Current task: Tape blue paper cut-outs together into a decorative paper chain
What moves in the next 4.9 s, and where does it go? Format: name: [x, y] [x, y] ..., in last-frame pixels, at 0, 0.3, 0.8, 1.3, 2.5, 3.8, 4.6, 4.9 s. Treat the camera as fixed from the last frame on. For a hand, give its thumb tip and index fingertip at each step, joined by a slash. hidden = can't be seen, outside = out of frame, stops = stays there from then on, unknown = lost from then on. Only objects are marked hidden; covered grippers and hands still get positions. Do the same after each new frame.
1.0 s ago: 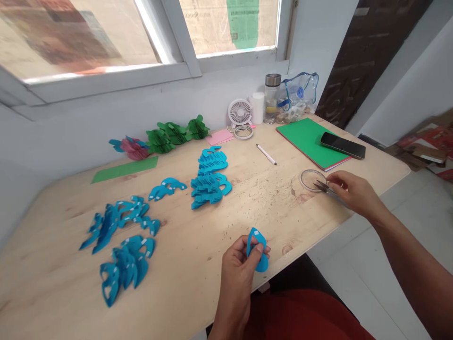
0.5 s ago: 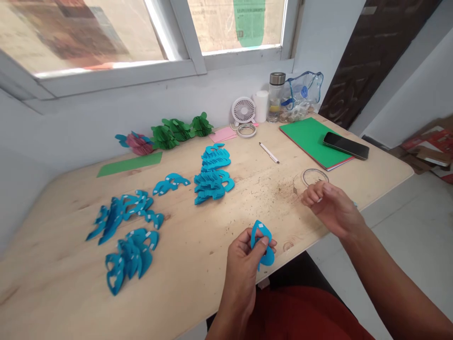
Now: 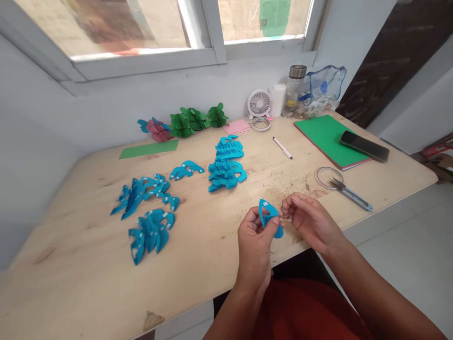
blue paper cut-out: [270, 217] [258, 221] [251, 225] [253, 228] [254, 228] [266, 225] [265, 228] [267, 230]
small white tape piece: hidden [276, 226] [276, 226] [278, 228] [269, 226] [267, 223] [262, 225] [268, 228]
left hand: [281, 216]/[273, 215] [266, 217]/[260, 216] [261, 222]/[254, 222] [261, 225]/[255, 225] [270, 226]/[262, 224] [281, 231]/[269, 213] [266, 225]/[268, 228] [272, 228]/[271, 225]
right hand: [291, 197]/[291, 207] [286, 196]/[284, 199] [282, 222]/[279, 229] [282, 222]/[282, 229] [279, 223]/[277, 225] [271, 222]/[270, 227] [275, 221]/[275, 225] [277, 221]/[276, 226]

